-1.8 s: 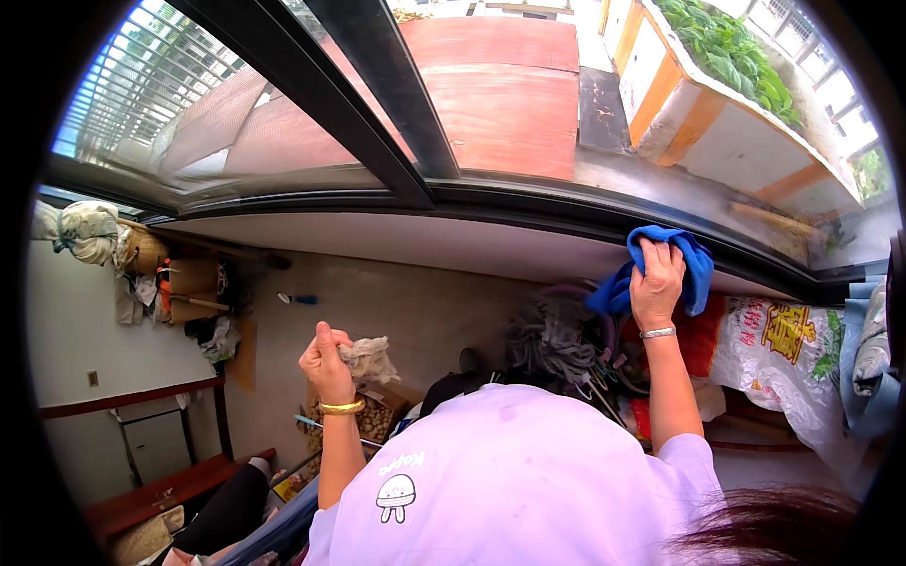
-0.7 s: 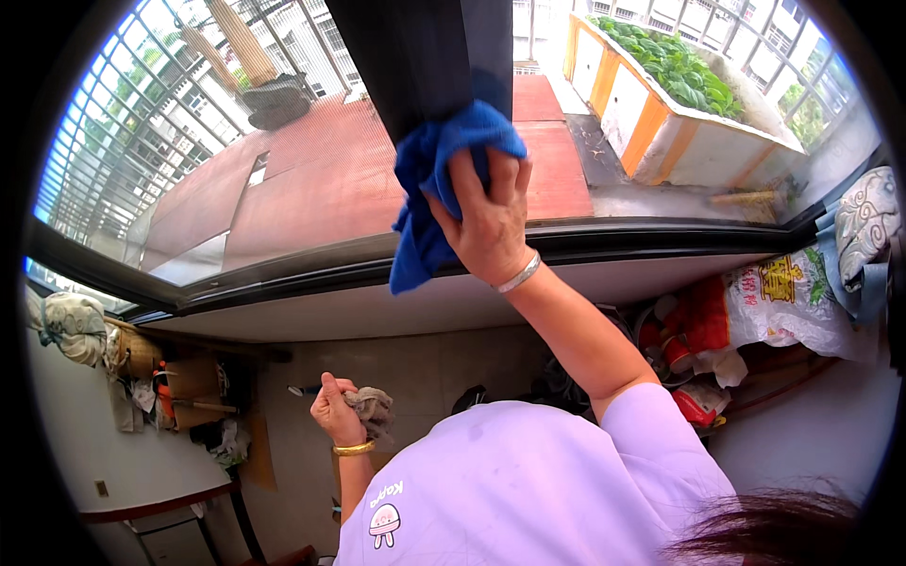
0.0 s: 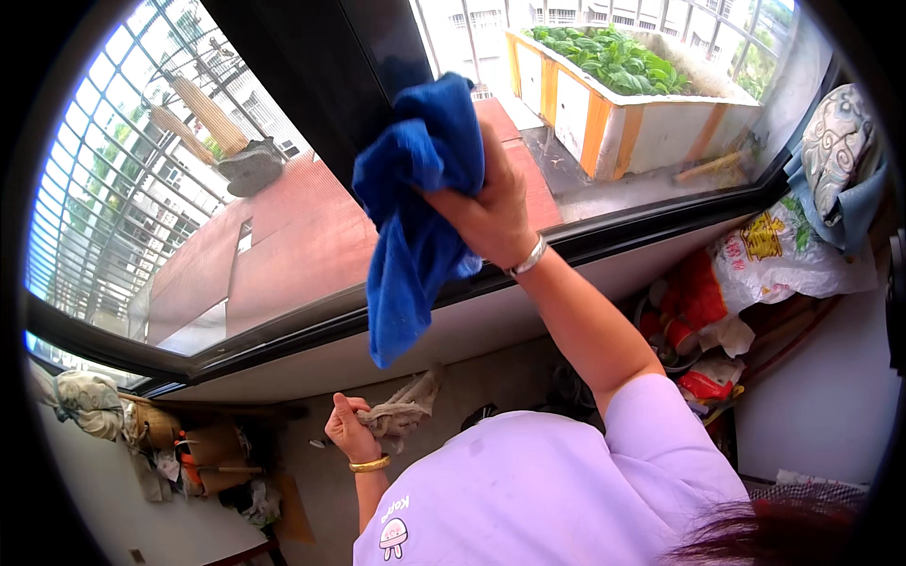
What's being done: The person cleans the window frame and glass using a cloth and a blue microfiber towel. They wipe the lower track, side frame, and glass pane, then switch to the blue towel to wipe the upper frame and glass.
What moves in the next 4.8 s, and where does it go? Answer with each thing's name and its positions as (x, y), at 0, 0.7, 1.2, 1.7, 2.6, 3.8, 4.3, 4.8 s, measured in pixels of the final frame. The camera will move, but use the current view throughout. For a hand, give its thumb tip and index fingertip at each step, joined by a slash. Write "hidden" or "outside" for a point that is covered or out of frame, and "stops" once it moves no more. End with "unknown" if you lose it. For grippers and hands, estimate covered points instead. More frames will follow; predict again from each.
blue microfiber towel: (413, 205) (396, 191) (473, 296) (442, 264) (514, 283) (393, 53) hidden (437, 27)
beige rag: (401, 412) (395, 426) (396, 419) (391, 432) (444, 315) (421, 344) stops
black-framed sliding mesh screen: (191, 191) (191, 191) (191, 191) (191, 191) (147, 148) hidden hidden hidden
left hand: (335, 394)/(364, 411) (333, 401)/(364, 416) (343, 387)/(369, 408) (333, 402)/(361, 419) (438, 232)/(396, 248) (429, 240)/(390, 256) (437, 235)/(396, 255) (454, 233)/(410, 244)
right hand: (423, 192)/(438, 128) (411, 191)/(408, 109) (478, 293)/(463, 270) (461, 256)/(444, 213) (532, 286)/(511, 261) (365, 66)/(325, 41) unknown

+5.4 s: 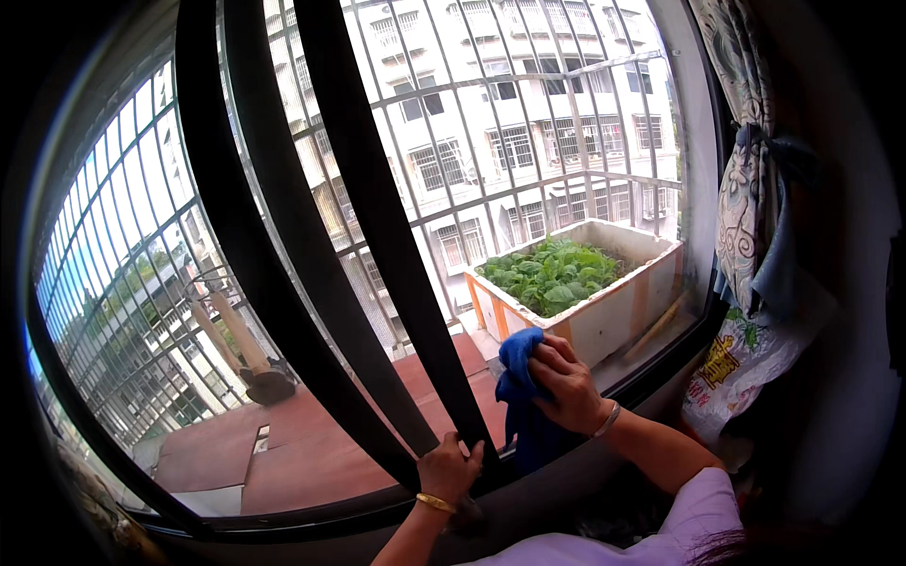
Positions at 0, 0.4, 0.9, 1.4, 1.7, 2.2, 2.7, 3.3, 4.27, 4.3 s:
blue microfiber towel: (527, 389) (486, 196) (643, 99) (509, 44) (489, 64) (692, 171) (660, 165) (711, 177) (674, 359) (669, 363)
beige rag: (467, 515) (483, 494) (479, 503) (484, 498) (486, 487) (490, 488) (487, 485) hidden (491, 483) (491, 484)
black-framed sliding mesh screen: (198, 297) (215, 275) (221, 277) (225, 271) (232, 264) (259, 281) (264, 321) (305, 369) (305, 374) (305, 376)
left hand: (480, 442)/(460, 441) (491, 436)/(474, 434) (492, 439)/(477, 446) (493, 440)/(478, 446) (488, 441)/(477, 445) (482, 442)/(475, 443) (473, 444)/(466, 449) (468, 452)/(463, 458) (473, 445)/(470, 443) (473, 445)/(470, 444)
right hand: (529, 388)/(518, 355) (452, 155)/(439, 105) (648, 60)/(662, 52) outside outside (697, 135)/(711, 129) (655, 120)/(667, 93) (719, 133)/(739, 123) (688, 337)/(699, 334) (680, 341)/(693, 337)

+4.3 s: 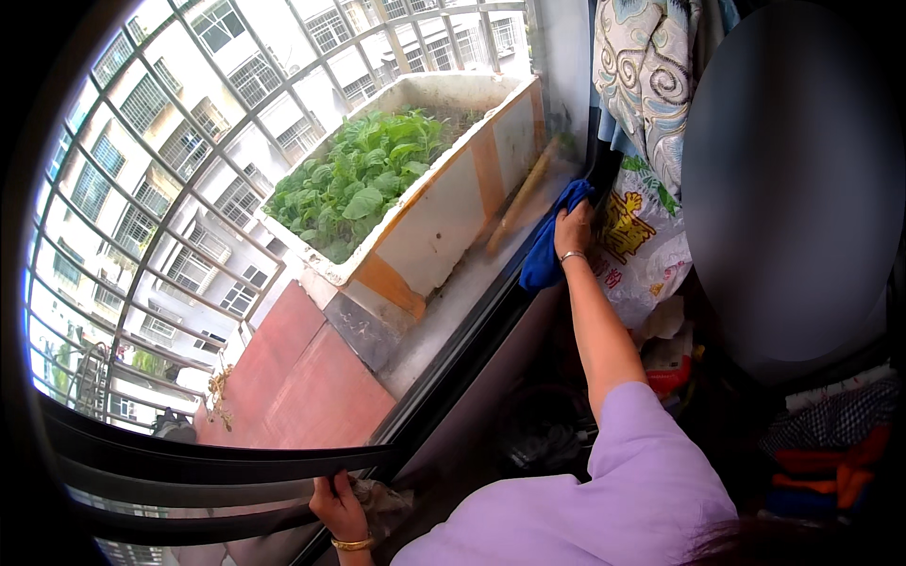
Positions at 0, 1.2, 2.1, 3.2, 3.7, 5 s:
blue microfiber towel: (551, 238) (408, 472) (408, 470) (447, 432) (440, 448) (357, 562)
beige rag: (379, 502) outside outside outside outside outside
black-framed sliding mesh screen: (163, 514) (207, 477) (249, 426) (196, 547) (183, 532) (344, 405)
left hand: (336, 471)/(334, 467) outside outside outside outside outside/(304, 558)
right hand: (560, 208)/(576, 198) (416, 451)/(375, 446) (412, 450)/(378, 442) (443, 406)/(424, 392) (437, 427)/(422, 405) (367, 558)/(338, 548)

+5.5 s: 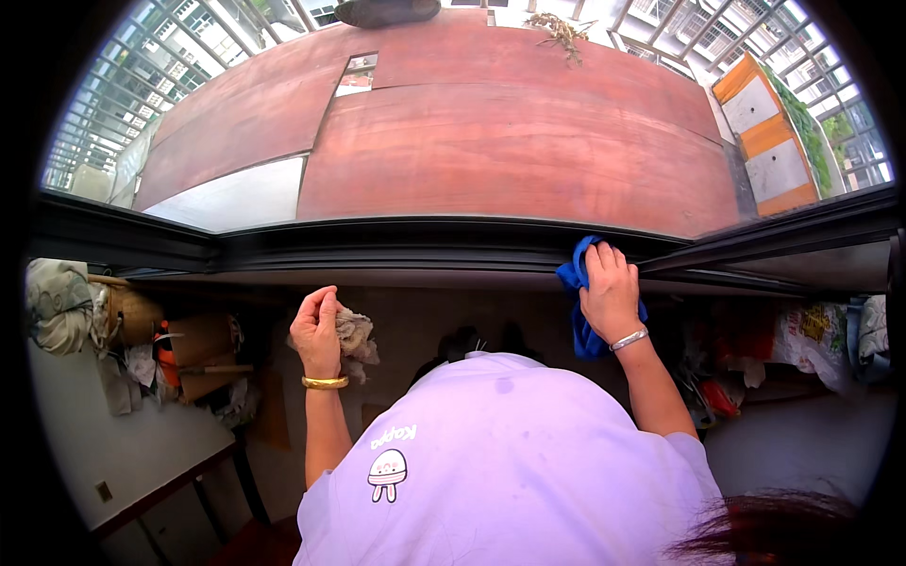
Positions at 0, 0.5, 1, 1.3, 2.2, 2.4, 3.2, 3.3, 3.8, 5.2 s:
blue microfiber towel: (585, 294) (493, 272) (548, 283) (538, 276) (427, 262) (345, 267) (408, 264) (401, 254) (352, 251) (458, 266)
beige rag: (354, 341) (362, 344) (344, 354) (336, 371) (322, 374) (320, 373) (317, 378) (311, 377) (305, 373) (224, 276)
black-framed sliding glass window sash: (446, 92) (446, 92) (446, 92) (446, 92) (446, 92) (446, 92) (446, 92) (446, 92) (446, 92) (374, 66)
left hand: (331, 294)/(334, 288) (326, 305)/(330, 298) (315, 324)/(318, 317) (312, 342)/(314, 335) (300, 348)/(302, 341) (296, 350)/(297, 343) (293, 360)/(295, 353) (288, 355)/(289, 349) (281, 361)/(283, 353) (183, 236)/(173, 225)
right hand: (589, 280)/(589, 251) (445, 273)/(425, 254) (544, 280)/(536, 244) (482, 269)/(470, 245) (359, 266)/(348, 254) (321, 298)/(290, 286) (360, 267)/(344, 250) (346, 267)/(332, 253) (300, 268)/(291, 257) (431, 287)/(400, 275)

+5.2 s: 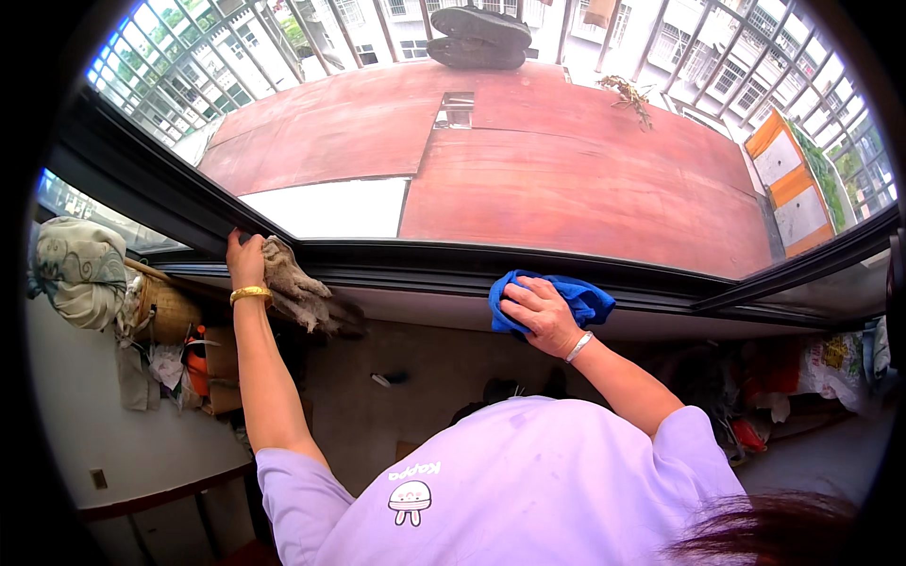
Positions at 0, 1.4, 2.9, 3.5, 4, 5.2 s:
blue microfiber towel: (555, 300) (613, 351) (536, 288) (376, 292) (344, 295) (336, 286)
beige rag: (296, 287) (486, 294) (366, 408) (318, 434) (316, 419) (306, 423)
black-framed sliding glass window sash: (495, 106) (695, 150) (750, 241) stops
left hand: (258, 236)/(244, 223) (493, 226)/(475, 232) (330, 384)/(321, 363) (279, 417)/(270, 404) (274, 418)/(266, 406) (273, 417)/(264, 408)
right hand: (525, 320)/(503, 305) (630, 342)/(623, 321) (523, 248)/(506, 221) (334, 274)/(331, 267) (311, 290)/(290, 285) (303, 290)/(291, 279)

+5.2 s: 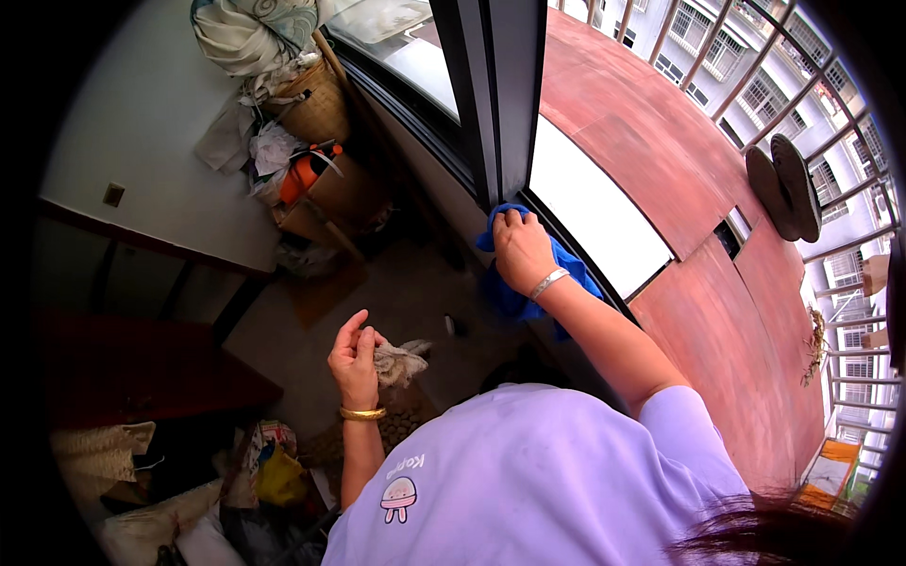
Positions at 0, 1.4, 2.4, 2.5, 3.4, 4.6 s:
blue microfiber towel: (535, 272) (447, 224) (456, 208) (456, 206) (440, 153) (426, 139)
beige rag: (399, 362) (318, 330) (286, 247) (287, 240) (385, 118) (367, 109)
black-framed sliding glass window sash: (403, 42) (403, 42) (403, 42) (403, 42) outside outside
left hand: (370, 330)/(365, 311) (301, 299)/(301, 284) (289, 220)/(296, 211) (290, 213)/(297, 204) (424, 93)/(407, 96) (392, 81)/(379, 88)
right hand: (502, 242)/(498, 221) (458, 200)/(455, 174) (469, 195)/(473, 165) (468, 194)/(473, 165) (437, 152)/(445, 130) (446, 149)/(478, 122)

